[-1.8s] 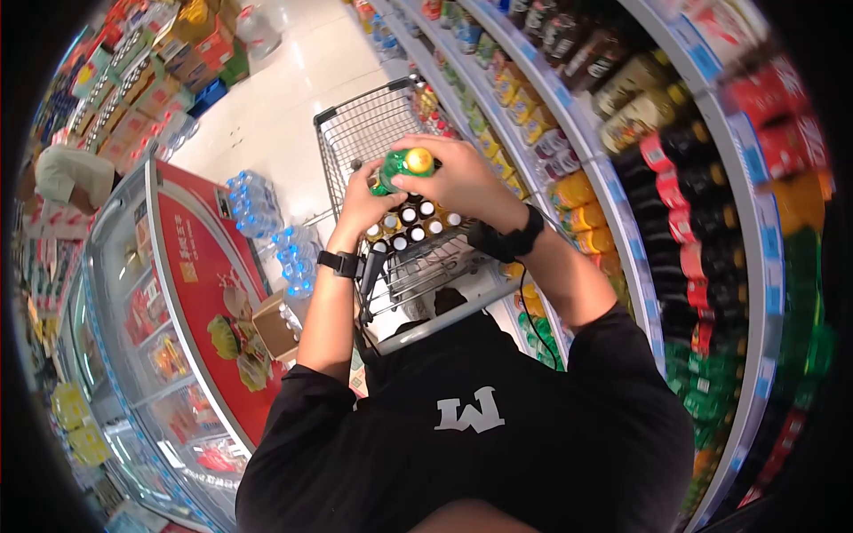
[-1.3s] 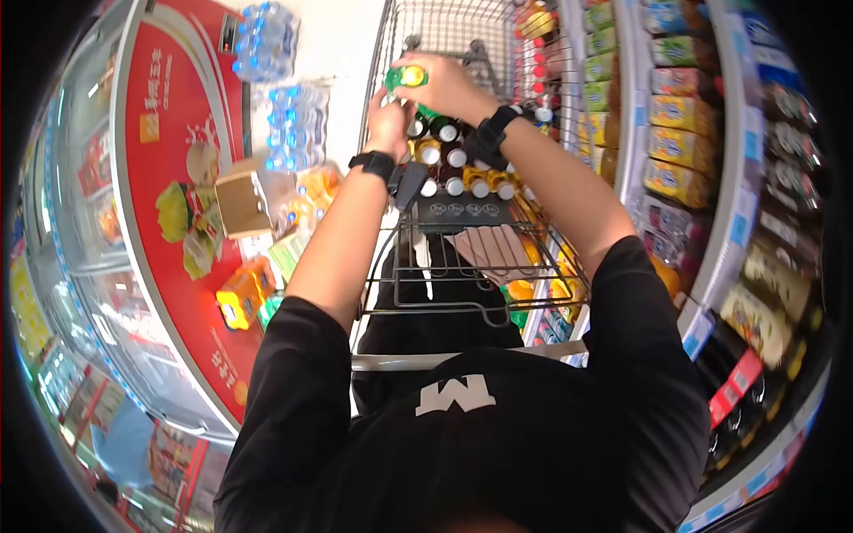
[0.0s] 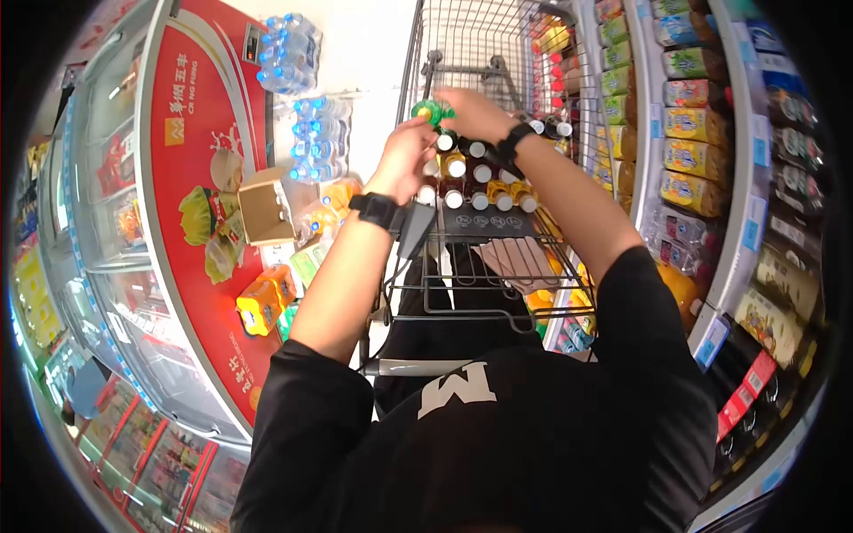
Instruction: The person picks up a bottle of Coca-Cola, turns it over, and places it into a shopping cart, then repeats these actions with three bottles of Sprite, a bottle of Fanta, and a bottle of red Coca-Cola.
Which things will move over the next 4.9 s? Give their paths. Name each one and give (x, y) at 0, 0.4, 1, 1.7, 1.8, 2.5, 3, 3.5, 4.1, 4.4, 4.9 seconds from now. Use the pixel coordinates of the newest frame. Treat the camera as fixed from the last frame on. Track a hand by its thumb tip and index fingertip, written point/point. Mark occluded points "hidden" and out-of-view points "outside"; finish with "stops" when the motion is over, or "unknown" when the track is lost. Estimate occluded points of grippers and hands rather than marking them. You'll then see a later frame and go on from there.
green Sprite bottle with yellow cap: (432, 113) (569, 189) stops
metal shopping cart: (486, 180) (486, 180) (550, 237) (542, 230) (546, 218) (559, 148) (571, 117) (580, 110) (623, 364) stops
left hand: (432, 133)/(430, 120) (421, 114)/(450, 103) (604, 414)/(624, 399) (558, 364)/(566, 348) (560, 351)/(570, 335) (582, 271)/(596, 251) (568, 215)/(589, 187) (536, 180)/(533, 155) outside outside unknown
right hand: (443, 123)/(437, 95) (610, 327)/(630, 280) (613, 489)/(633, 482) (599, 501)/(609, 496) (600, 497)/(610, 491) (614, 473)/(625, 463) (612, 473)/(623, 462) (614, 471)/(624, 459) outside outside outside

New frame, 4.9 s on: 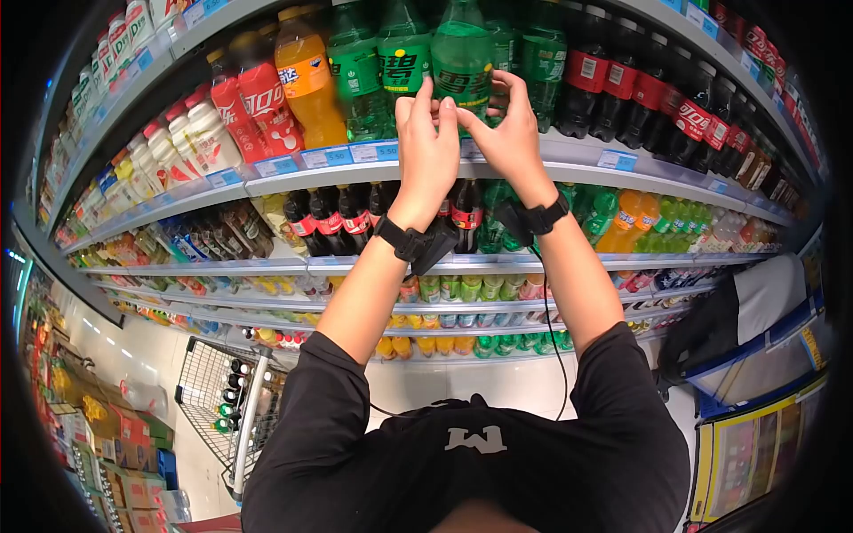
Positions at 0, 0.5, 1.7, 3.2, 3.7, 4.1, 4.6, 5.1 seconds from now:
green Sprite bottle with white cap: (462, 73) (483, 68) (445, 209) (469, 215) (460, 216) (442, 222) (318, 267) (173, 370)
left hand: (452, 102)/(427, 79) (469, 114)/(433, 54) (444, 257)/(409, 211) (456, 260)/(432, 223) (437, 250)/(421, 224) (432, 258)/(420, 230) (345, 304)/(299, 267) (212, 386)/(172, 365)
right hand: (455, 110)/(492, 75) (488, 94)/(506, 55) (479, 233)/(459, 208) (485, 254)/(496, 203) (470, 255)/(495, 199) (466, 246)/(470, 205) (334, 295)/(338, 243) (168, 373)/(155, 332)

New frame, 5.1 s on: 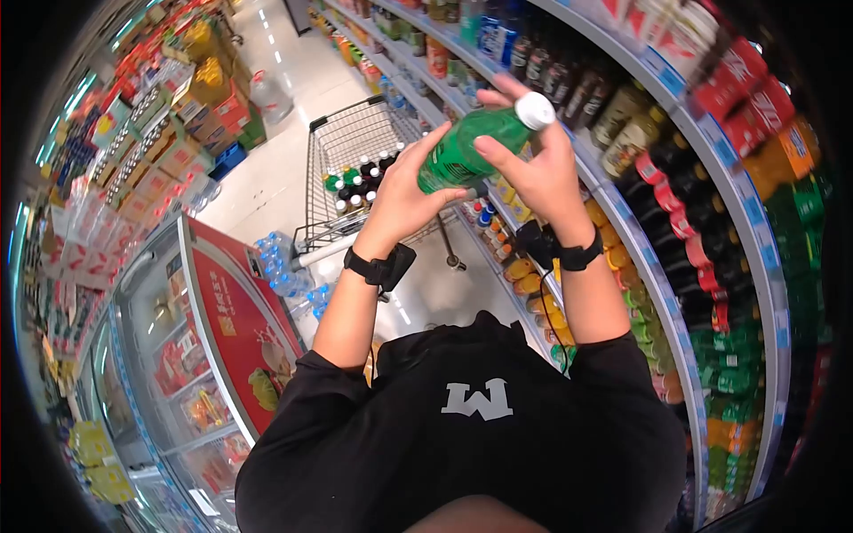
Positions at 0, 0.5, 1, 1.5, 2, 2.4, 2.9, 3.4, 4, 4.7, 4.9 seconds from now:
green Sprite bottle with white cap: (477, 144) (349, 94) (375, 107) (384, 133) (388, 141) (394, 138) (396, 140) stops
left hand: (465, 194)/(444, 125) (366, 121)/(345, 91) (388, 119)/(375, 109) (390, 143)/(385, 132) (395, 151)/(392, 140) (398, 149)/(394, 138) (396, 149)/(393, 138) (382, 139)/(384, 131) (332, 126)/(338, 121) (568, 219)/(574, 218) (658, 248)/(664, 244)
right hand: (478, 144)/(499, 84) (345, 95)/(341, 75) (371, 107)/(372, 100) (381, 132)/(382, 127) (390, 133)/(390, 134) (396, 129)/(396, 130) (399, 139)/(398, 134) (400, 115)/(393, 110) (486, 115)/(490, 95) (662, 262)/(667, 244) (715, 294)/(720, 280)

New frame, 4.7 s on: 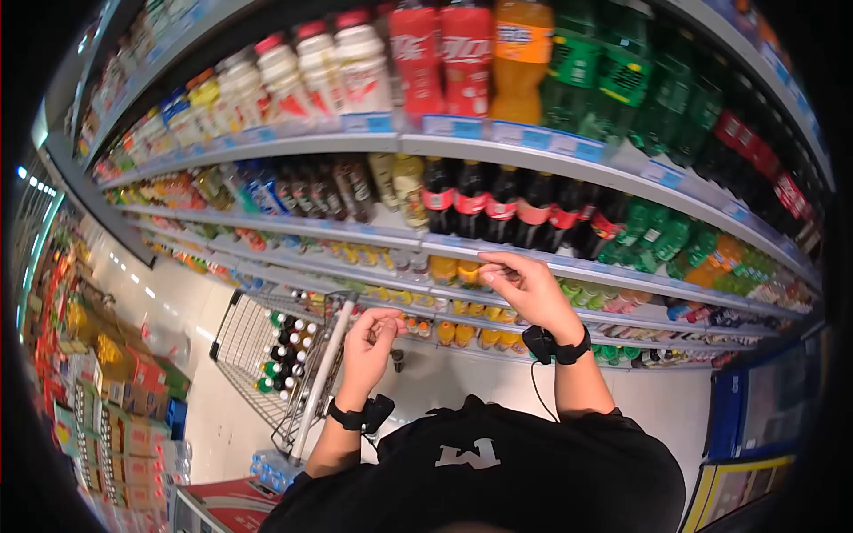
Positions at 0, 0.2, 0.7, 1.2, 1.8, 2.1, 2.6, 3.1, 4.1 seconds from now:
green Sprite bottle with white cap: (622, 77) (622, 77) (622, 77) (634, 87) (616, 163) (547, 206) (533, 206) (548, 209) (548, 216)
left hand: (392, 321)/(397, 314) (474, 274)/(477, 264) (615, 125)/(599, 91) (622, 121)/(603, 89) (609, 234)/(562, 141) (541, 252)/(511, 196) (522, 258)/(512, 225) (528, 255)/(507, 216) (518, 257)/(514, 224)
right hand: (490, 276)/(484, 256) (563, 244)/(558, 227) (627, 103)/(651, 85) (617, 118)/(646, 92) (609, 210)/(622, 157) (576, 235)/(560, 202) (567, 242)/(551, 207) (552, 248)/(556, 211) (554, 258)/(545, 221)

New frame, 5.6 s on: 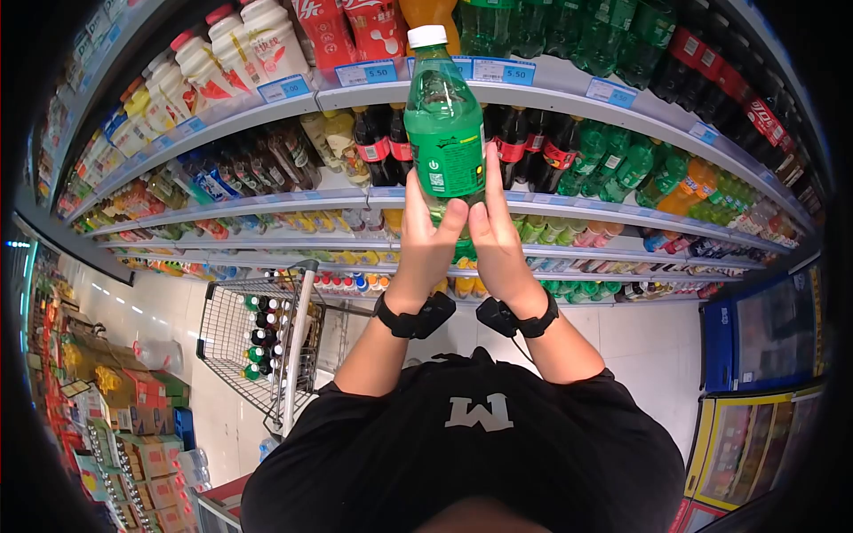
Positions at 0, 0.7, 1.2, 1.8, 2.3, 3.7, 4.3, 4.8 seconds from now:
green Sprite bottle with white cap: (446, 149) (487, 153) (507, 160) (400, 198) (213, 314) (252, 321) stops
left hand: (465, 191)/(442, 154) (494, 189)/(474, 154) (523, 193)/(496, 147) (426, 250)/(378, 197) (234, 345)/(190, 324) (251, 323)/(243, 317) (240, 333)/(240, 325) (229, 390)/(231, 384)
right hand: (474, 203)/(488, 147) (505, 184)/(534, 136) (521, 195)/(540, 143) (423, 222)/(423, 168) (182, 325)/(173, 289) (238, 319)/(234, 313) (239, 315)/(229, 310) (212, 293)/(198, 280)

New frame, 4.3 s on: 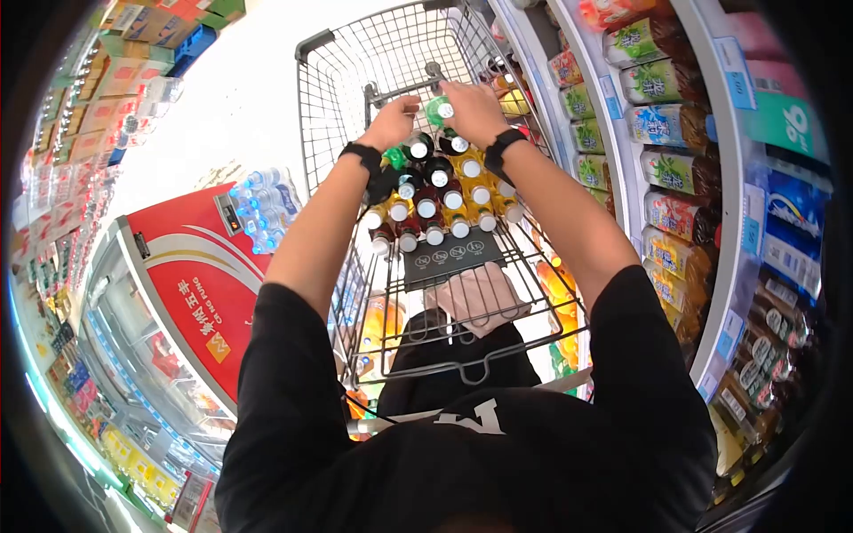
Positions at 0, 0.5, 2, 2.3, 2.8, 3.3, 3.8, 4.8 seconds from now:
left hand: (407, 118)/(418, 102) (365, 414)/(371, 395) unknown
right hand: (448, 115)/(443, 87) (604, 479)/(642, 464) outside outside unknown

